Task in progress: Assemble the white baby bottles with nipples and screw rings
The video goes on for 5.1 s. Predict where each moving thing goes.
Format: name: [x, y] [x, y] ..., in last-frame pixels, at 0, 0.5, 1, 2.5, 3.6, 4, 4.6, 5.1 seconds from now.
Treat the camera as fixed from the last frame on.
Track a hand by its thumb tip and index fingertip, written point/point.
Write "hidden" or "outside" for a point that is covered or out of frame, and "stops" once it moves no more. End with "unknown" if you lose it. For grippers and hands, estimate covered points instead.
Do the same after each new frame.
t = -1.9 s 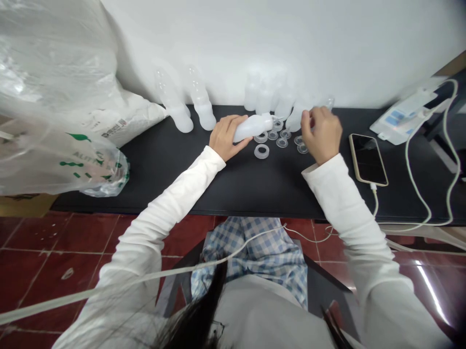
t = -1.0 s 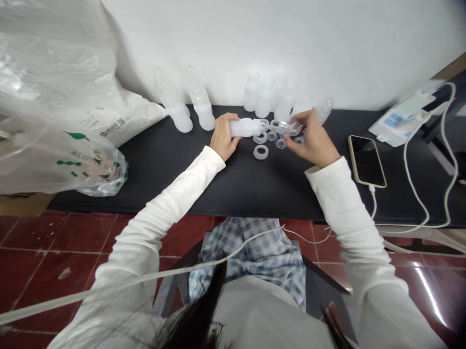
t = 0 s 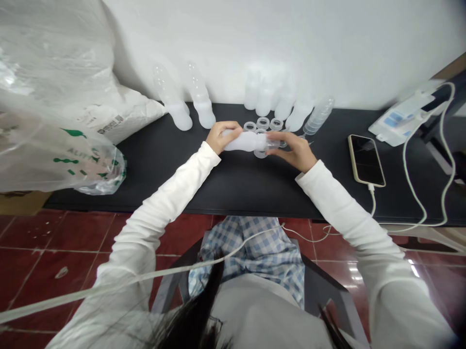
white baby bottle with nipple: [244, 142] [252, 145] [254, 138] [259, 139] [258, 135] [258, 136] [229, 114] [229, 112]
clear bottle cap: [275, 142] [277, 142] [282, 139] [282, 146] [283, 137] [287, 136] [227, 90] [228, 86]
left hand: [248, 133]/[243, 137] [256, 144]/[252, 139] [257, 150]/[258, 124] [258, 141]/[269, 135] [259, 147]/[259, 122] [258, 146]/[258, 123] [236, 124]/[223, 113] [233, 124]/[219, 102]
right hand: [267, 150]/[265, 138] [278, 129]/[274, 141] [274, 139]/[273, 129] [284, 120]/[278, 143] [273, 131]/[276, 127] [276, 127]/[275, 124] [280, 139]/[284, 136] [279, 144]/[279, 140]

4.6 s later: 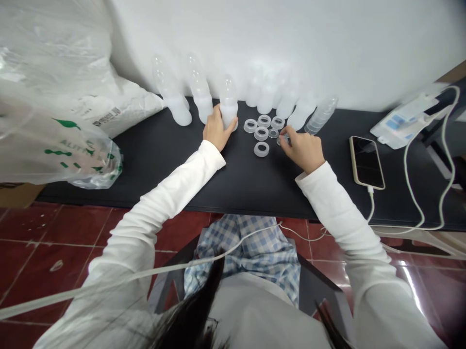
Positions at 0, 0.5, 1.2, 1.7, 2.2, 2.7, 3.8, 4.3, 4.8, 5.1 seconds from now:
white screw ring: [261, 149] [261, 149] [261, 150] [252, 129] [264, 130] [261, 132] stops
clear silicone nipple: hidden [280, 141] [271, 136] [261, 144] [269, 133] [262, 135] [260, 138] [260, 141] [260, 138] [260, 136]
left hand: [236, 121]/[224, 109] [233, 121]/[220, 98] [264, 160]/[269, 148] [251, 119]/[248, 131] [267, 132]/[262, 127] [266, 136]/[258, 128] [265, 131]/[256, 134] [264, 135]/[258, 134] [264, 137]/[258, 131] [265, 140]/[255, 132]
right hand: [281, 138]/[285, 135] [279, 143]/[279, 139] [272, 135]/[270, 132] [263, 144]/[261, 139] [266, 130]/[274, 126] [259, 135]/[264, 131] [262, 134]/[260, 135] [260, 136]/[262, 140] [261, 135]/[262, 135] [259, 139]/[261, 133]

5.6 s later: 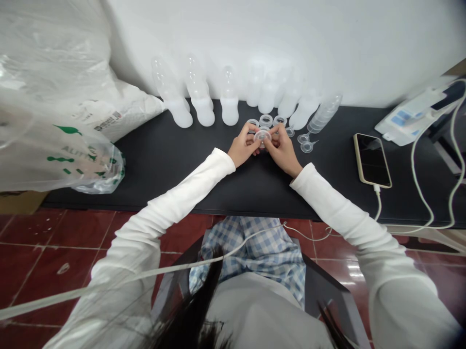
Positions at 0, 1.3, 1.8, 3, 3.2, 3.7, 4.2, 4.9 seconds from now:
white baby bottle: [254, 89] [254, 89] [254, 89] hidden hidden [254, 80] [257, 110] [253, 138]
clear bottle cap: hidden [335, 100] [332, 105] [303, 121] [308, 117] [306, 118] [303, 120] [280, 136]
white screw ring: [262, 137] [253, 130] [253, 131] [301, 112] [304, 110] [301, 112] [297, 115] [266, 136]
clear silicone nipple: [262, 139] [253, 127] [253, 128] hidden hidden hidden hidden hidden
left hand: [266, 137]/[259, 134] [254, 131]/[250, 125] [258, 138]/[249, 127] [269, 87]/[271, 56] [271, 73]/[274, 58] [273, 64]/[271, 58] [268, 118]/[256, 83] [257, 146]/[257, 128]
right hand: [262, 138]/[263, 135] [327, 101]/[338, 84] [319, 106]/[331, 89] [294, 121]/[306, 105] [299, 122]/[311, 104] [295, 123]/[307, 105] [292, 123]/[299, 106] [270, 142]/[268, 131]

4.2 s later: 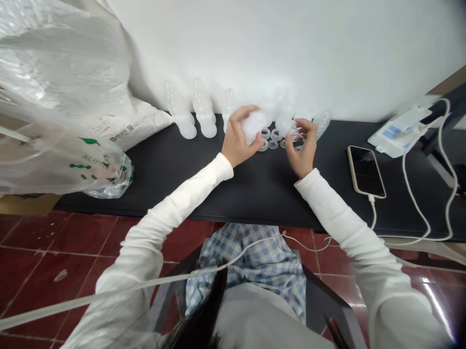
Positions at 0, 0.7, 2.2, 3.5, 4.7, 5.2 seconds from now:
white baby bottle: [254, 125] [251, 149] [242, 158] [252, 153] [250, 148] [250, 145]
clear bottle cap: [296, 134] [276, 147] [272, 149] [277, 152] [315, 125] [272, 143]
white screw ring: [291, 129] [263, 147] [260, 151] [266, 152] [262, 145] [263, 144]
left hand: [264, 132]/[253, 102] [256, 156]/[255, 140] [257, 148]/[257, 147] [261, 162]/[261, 145] [258, 154]/[254, 137] [255, 155]/[254, 137]
right hand: [286, 136]/[293, 121] [267, 153]/[265, 143] [265, 156]/[263, 155] [263, 150]/[266, 146] [304, 129]/[313, 111] [269, 154]/[269, 141]

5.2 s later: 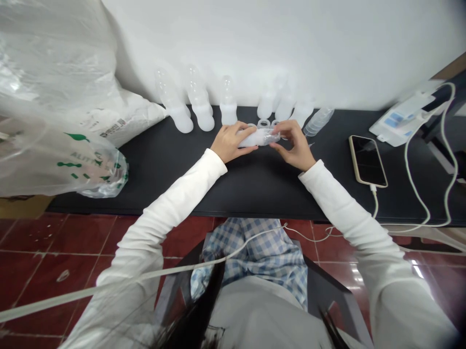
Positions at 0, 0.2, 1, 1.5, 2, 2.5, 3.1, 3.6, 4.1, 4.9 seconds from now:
white baby bottle: [250, 138] [247, 142] [252, 150] [251, 144] [255, 148] [256, 147] [224, 122] [227, 116] stops
clear bottle cap: [273, 135] [269, 141] [273, 150] [272, 143] [274, 148] [275, 145] [216, 98] [224, 90] [225, 85] [225, 84]
white screw ring: [264, 137] [260, 141] [264, 150] [263, 144] [265, 148] [265, 147] [220, 110] [225, 103] [226, 98] [226, 98]
clear silicone nipple: [305, 149] [305, 149] [305, 149] [305, 149] [305, 149] [305, 149] [305, 149] [305, 149] [306, 145] [308, 139]
left hand: [255, 148]/[254, 129] [252, 151]/[253, 134] [259, 160]/[261, 141] [261, 155]/[259, 135] [261, 157]/[260, 137] [261, 158]/[259, 139] [234, 126]/[216, 115] [237, 123]/[215, 104] [240, 122]/[225, 104] [256, 134]/[247, 131]
right hand: [270, 146]/[270, 132] [266, 150]/[267, 143] [264, 145]/[266, 148] [268, 139]/[264, 137] [271, 132]/[266, 142] [268, 137]/[268, 144] [270, 139]/[264, 139] [270, 138]/[265, 134] [288, 142]/[297, 140] [310, 139]/[310, 134]

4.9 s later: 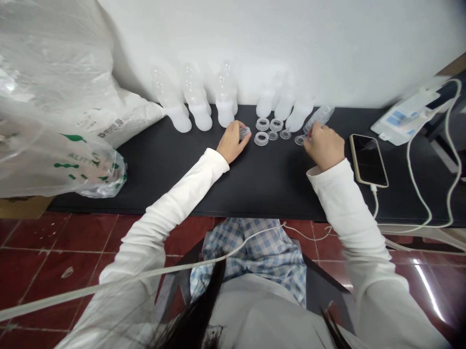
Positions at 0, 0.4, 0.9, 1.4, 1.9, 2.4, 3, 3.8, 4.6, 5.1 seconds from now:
white screw ring: [245, 132] [255, 137] [264, 138] [262, 140] [260, 136] [257, 138] [256, 139] [256, 140] [256, 139] [260, 138]
clear silicone nipple: [307, 138] [259, 149] [265, 141] [262, 142] [260, 139] [257, 141] [257, 142] [257, 144] [256, 142] [260, 141]
left hand: [254, 134]/[246, 130] [246, 125]/[253, 132] [264, 141]/[261, 135] [264, 142]/[260, 134] [263, 137]/[257, 133] [259, 135]/[256, 134] [260, 135]/[256, 136] [262, 137]/[257, 138] [262, 138]/[256, 140] [264, 145]/[257, 136]
right hand: [309, 137]/[309, 133] [260, 148]/[261, 147] [265, 136]/[267, 133] [257, 144]/[257, 139] [257, 137]/[256, 135] [261, 138]/[254, 134] [257, 140]/[255, 139] [258, 139]/[257, 142] [255, 141]/[257, 144] [259, 140]/[259, 138]

